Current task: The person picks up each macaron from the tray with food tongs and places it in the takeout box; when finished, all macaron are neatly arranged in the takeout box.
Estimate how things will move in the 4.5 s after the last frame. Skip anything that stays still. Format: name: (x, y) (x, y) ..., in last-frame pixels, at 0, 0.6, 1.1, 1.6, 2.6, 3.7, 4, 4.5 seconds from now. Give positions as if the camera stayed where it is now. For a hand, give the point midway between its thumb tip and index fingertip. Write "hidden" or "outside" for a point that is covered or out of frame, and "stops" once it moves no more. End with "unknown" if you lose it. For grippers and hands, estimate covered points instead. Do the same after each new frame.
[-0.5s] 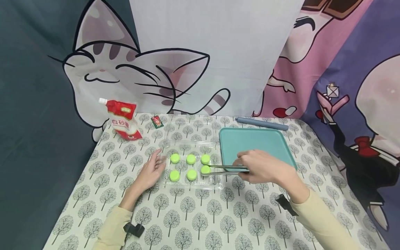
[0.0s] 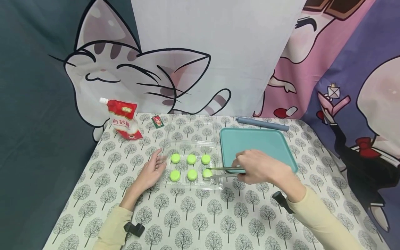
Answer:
metal food tongs: (236, 172) (248, 161) (271, 141) (301, 144) (307, 163) (309, 168) stops
right hand: (237, 175) (256, 167) (281, 150) (305, 151) (313, 170) (281, 123) (256, 115) (222, 119)

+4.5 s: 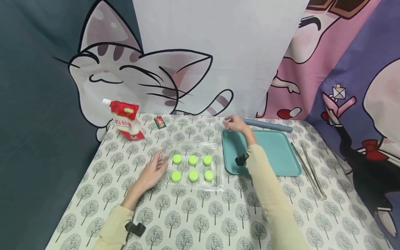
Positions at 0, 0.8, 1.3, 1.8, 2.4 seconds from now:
clear hinged plastic takeout box: (195, 156) (194, 150) (194, 155) (193, 165) (193, 166)
left hand: (165, 156) (164, 155) (153, 150) (149, 165) (159, 185)
right hand: (224, 120) (223, 103) (228, 134) (228, 174) (224, 190)

